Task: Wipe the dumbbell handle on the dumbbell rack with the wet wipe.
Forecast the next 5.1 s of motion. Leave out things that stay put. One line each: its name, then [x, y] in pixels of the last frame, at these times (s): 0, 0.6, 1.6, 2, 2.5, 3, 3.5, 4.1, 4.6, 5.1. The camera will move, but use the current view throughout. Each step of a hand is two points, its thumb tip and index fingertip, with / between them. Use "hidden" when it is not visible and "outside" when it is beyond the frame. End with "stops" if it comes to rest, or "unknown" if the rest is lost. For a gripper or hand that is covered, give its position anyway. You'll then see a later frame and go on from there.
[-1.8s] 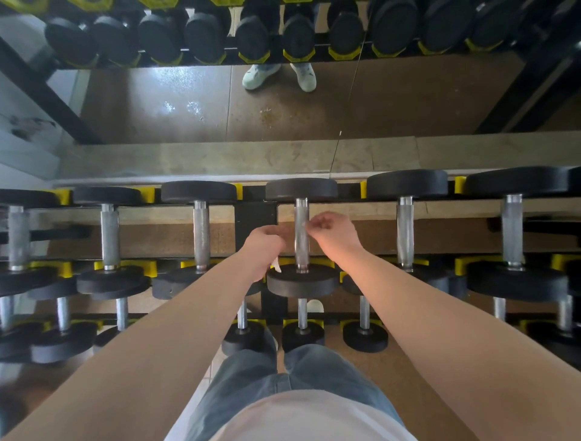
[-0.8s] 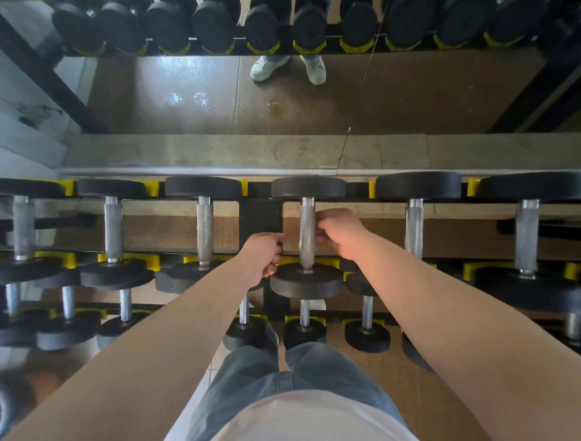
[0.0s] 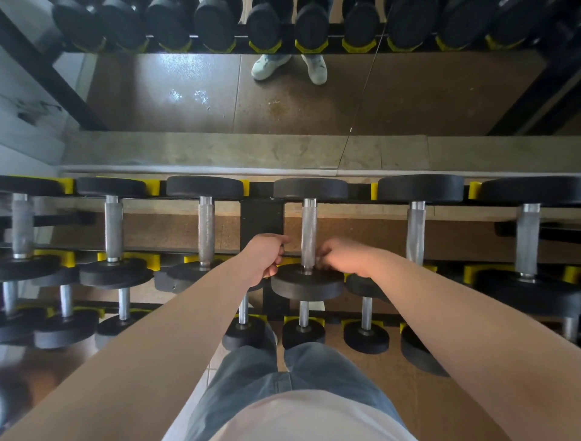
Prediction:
small folded wet wipe: [318, 248] [317, 260] [298, 232] [299, 214] [298, 212] [316, 215] [320, 224] [318, 225] [311, 238] [300, 207]
left hand: [282, 243]/[291, 238] [282, 245]/[292, 241] [289, 237]/[292, 243] [277, 240]/[285, 240] [280, 240]/[287, 242] [284, 239]/[288, 243] [283, 241]/[287, 244] [286, 236]/[290, 241] [305, 224]/[302, 231] [298, 206]/[299, 205]
right hand: [322, 259]/[316, 261] [317, 259]/[315, 256] [301, 231]/[298, 230] [302, 214]/[299, 216] [304, 211]/[300, 210] [320, 209]/[320, 209] [318, 218]/[311, 209] [318, 221]/[316, 212] [314, 238]/[313, 230] [326, 220]/[326, 217]

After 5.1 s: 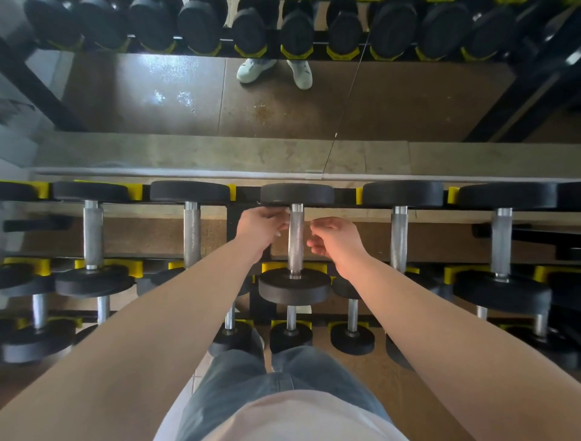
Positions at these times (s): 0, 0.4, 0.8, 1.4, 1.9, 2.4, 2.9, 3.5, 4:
small folded wet wipe: [287, 212] hidden hidden hidden hidden [286, 256] [285, 254] hidden hidden
left hand: [285, 211]/[286, 209] [280, 244]/[291, 244] [284, 259]/[293, 262] [285, 250]/[292, 250] [284, 248]/[292, 248] [290, 257]/[287, 261] [287, 247]/[286, 248] [295, 255]/[293, 259] [300, 247]/[294, 249]
right hand: [313, 225]/[313, 222] [309, 238]/[306, 237] [325, 246]/[320, 245] [317, 246]/[311, 244] [315, 246]/[310, 245] stops

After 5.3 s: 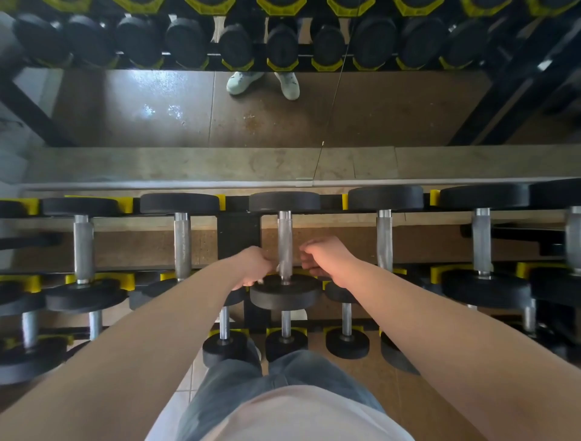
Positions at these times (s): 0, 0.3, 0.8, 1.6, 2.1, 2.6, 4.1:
small folded wet wipe: hidden [274, 252] hidden hidden [397, 227] [395, 216] [386, 224]
small white wipe wrapper: hidden [256, 276] [255, 298] [329, 270] [349, 271] [364, 275] hidden
left hand: [272, 261]/[275, 264] [266, 253]/[267, 252] [278, 270]/[285, 270] [352, 239]/[347, 228] [361, 243]/[352, 233] [376, 251]/[379, 245] [359, 259]/[362, 253]
right hand: [305, 247]/[299, 248] [294, 249]/[288, 242] [281, 277]/[283, 261] [392, 244]/[387, 237] [397, 227]/[393, 222] [403, 219]/[395, 212] [392, 222]/[383, 221]

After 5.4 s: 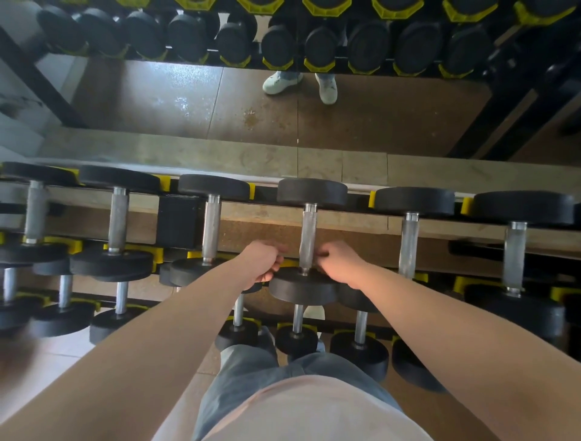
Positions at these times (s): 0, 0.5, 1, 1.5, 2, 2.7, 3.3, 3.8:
small folded wet wipe: hidden hidden hidden hidden hidden [316, 220] [299, 244] [297, 221]
left hand: [275, 253]/[286, 250] [270, 254]/[281, 250] [278, 252]/[286, 249] [281, 248]/[290, 243] [285, 248]/[296, 242] [282, 251]/[295, 247] [300, 239]/[302, 241] [297, 216]/[295, 217]
right hand: [314, 259]/[312, 261] [318, 262]/[313, 263] [317, 266]/[313, 264] [318, 261]/[314, 262] [316, 261]/[313, 259] [314, 221]/[312, 218] [301, 241]/[303, 237] [325, 249]/[319, 239]

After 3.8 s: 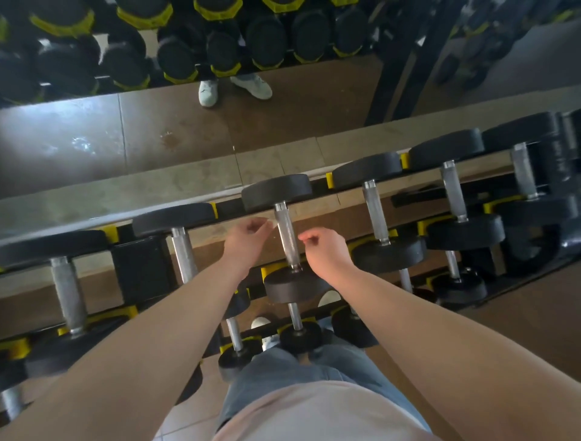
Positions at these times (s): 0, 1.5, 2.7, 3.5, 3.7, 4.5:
small folded wet wipe: [273, 223] [285, 258] [275, 215] [281, 246] [279, 216] [283, 251]
left hand: [272, 218]/[269, 220] [283, 257]/[286, 261] [269, 217]/[273, 213] [284, 247]/[283, 246] [283, 214]/[278, 214] [287, 252]/[285, 252]
right hand: [309, 239]/[300, 233] [304, 247]/[299, 242] stops

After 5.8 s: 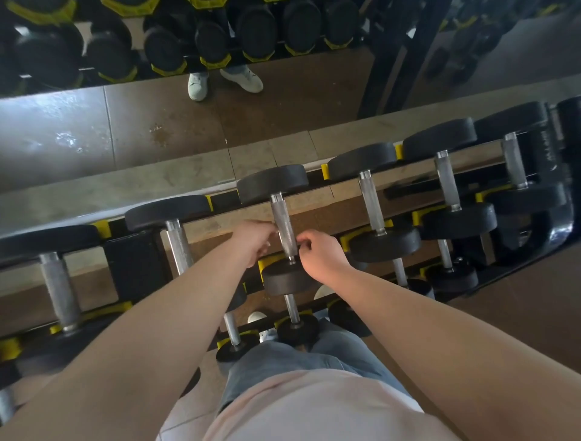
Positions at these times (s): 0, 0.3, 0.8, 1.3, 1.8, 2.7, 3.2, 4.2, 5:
small folded wet wipe: hidden [282, 240] [314, 218] [384, 208] [386, 175] [378, 195] [383, 208] hidden hidden
left hand: [276, 231]/[275, 234] [284, 244]/[278, 247] [317, 220]/[309, 216] [384, 201]/[375, 207] [369, 193]/[367, 199] [377, 227]/[371, 246] [374, 230]/[368, 244] [366, 209]/[360, 211] [369, 206]/[366, 213]
right hand: [305, 242]/[297, 234] [304, 242]/[296, 235] [316, 231]/[314, 207] [386, 209]/[380, 200] [391, 176]/[386, 171] [383, 195]/[376, 195] [388, 211]/[382, 211] [387, 220]/[386, 220] [380, 196]/[378, 196]

